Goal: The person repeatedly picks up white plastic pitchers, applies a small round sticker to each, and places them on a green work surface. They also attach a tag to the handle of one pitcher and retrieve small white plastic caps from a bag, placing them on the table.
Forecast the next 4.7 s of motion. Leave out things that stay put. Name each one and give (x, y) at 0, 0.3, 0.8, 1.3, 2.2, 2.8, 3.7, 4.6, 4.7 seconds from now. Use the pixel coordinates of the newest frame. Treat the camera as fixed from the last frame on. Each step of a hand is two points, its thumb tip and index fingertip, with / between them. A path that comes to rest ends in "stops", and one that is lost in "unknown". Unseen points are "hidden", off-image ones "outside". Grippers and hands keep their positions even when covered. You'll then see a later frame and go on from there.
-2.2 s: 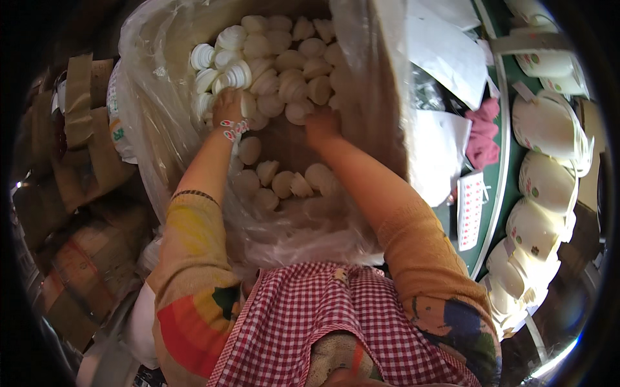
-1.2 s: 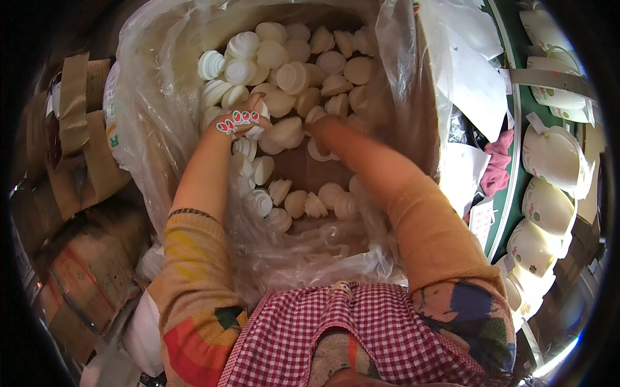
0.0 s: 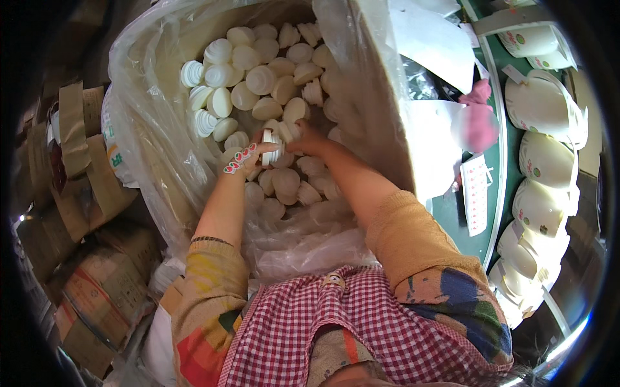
bunch of white plastic caps: (268, 147) (262, 137) (275, 147) (272, 147) (538, 249) (557, 221) (557, 228) stops
bunch of white plastic caps: (290, 134) (308, 130) (306, 148) (310, 150) (540, 310) (555, 276) (555, 282) stops
white plastic cap: hidden hidden hidden hidden (523, 240) (555, 222) (443, 236) (581, 230) (575, 210)
left hand: (275, 147)/(276, 138) (265, 136)/(262, 127) (276, 137)/(279, 134) (262, 145)/(271, 131) (547, 273)/(551, 257) (571, 237)/(569, 232) (524, 226)/(522, 218) (576, 233)/(581, 221) (571, 211)/(578, 203)
right hand: (287, 148)/(294, 122) (307, 137)/(311, 119) (301, 144)/(298, 137) (303, 147)/(301, 133) (541, 314)/(547, 298) (554, 263)/(553, 266) (441, 254)/(454, 236) (466, 293)/(470, 286) (466, 303)/(470, 298)

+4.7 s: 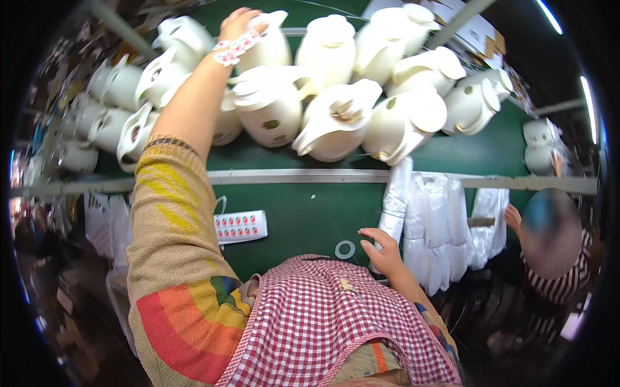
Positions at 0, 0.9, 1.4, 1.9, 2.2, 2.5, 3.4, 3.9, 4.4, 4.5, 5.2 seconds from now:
white plastic pitcher: (402, 124) (401, 122) (397, 123) (402, 121) (404, 121) (408, 116) (401, 120) (403, 111) (415, 113) (416, 113) (427, 118)
small round red and green sticker: (253, 36) (253, 36) (253, 36) (253, 36) (253, 36) (253, 36) (253, 36) (253, 36) (389, 140) (388, 139) (375, 160)
left hand: (261, 30)/(253, 14) (404, 143)/(404, 149) (407, 138)/(409, 147) (408, 136)/(409, 148) (408, 137)/(408, 146) (404, 136)/(404, 145) (408, 135)/(407, 146) (407, 140)/(408, 142) (415, 144)/(418, 135) (415, 144)/(419, 135) (425, 115)/(423, 125)
right hand: (363, 243)/(362, 232) (417, 121)/(413, 84) (413, 121)/(404, 88) (418, 119)/(422, 80) (420, 108)/(429, 81) (435, 89)/(437, 89) (416, 115)/(418, 78) (408, 133)/(408, 120) (407, 149)/(403, 145) (409, 147)/(405, 144) (389, 169)/(390, 169)

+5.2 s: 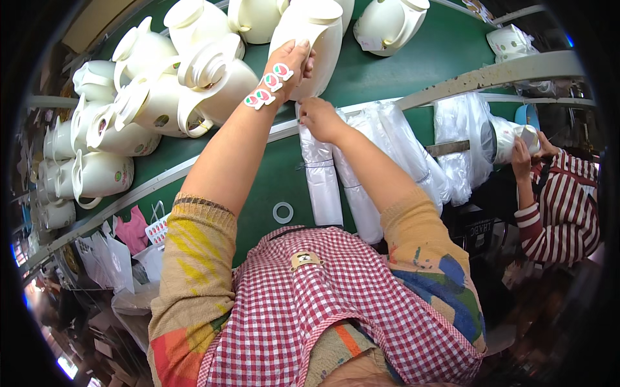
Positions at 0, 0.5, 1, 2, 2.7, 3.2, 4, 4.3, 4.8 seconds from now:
white plastic pitcher: (310, 45) (324, 89) (321, 89) (383, 51) (372, 53) stops
white plastic pitcher: (344, 10) (344, 10) (344, 10) (344, 10) (323, 6) (277, 31) (271, 36) stops
small round red and green sticker: (299, 112) (352, 135) (330, 110) hidden hidden hidden hidden hidden hidden
left hand: (307, 43)/(312, 55) (314, 34)/(320, 41) (322, 36)/(327, 43) (387, 90)/(388, 81) (325, 19)/(316, 21) (320, 47)/(323, 47) (314, 46)/(316, 50) (314, 47)/(317, 50) (313, 45)/(314, 55)
right hand: (302, 117)/(303, 117) (356, 129)/(353, 130) (332, 105)/(332, 106) (377, 139)/(377, 133) outside (330, 20)/outside (312, 12)/outside outside (337, 27)/outside

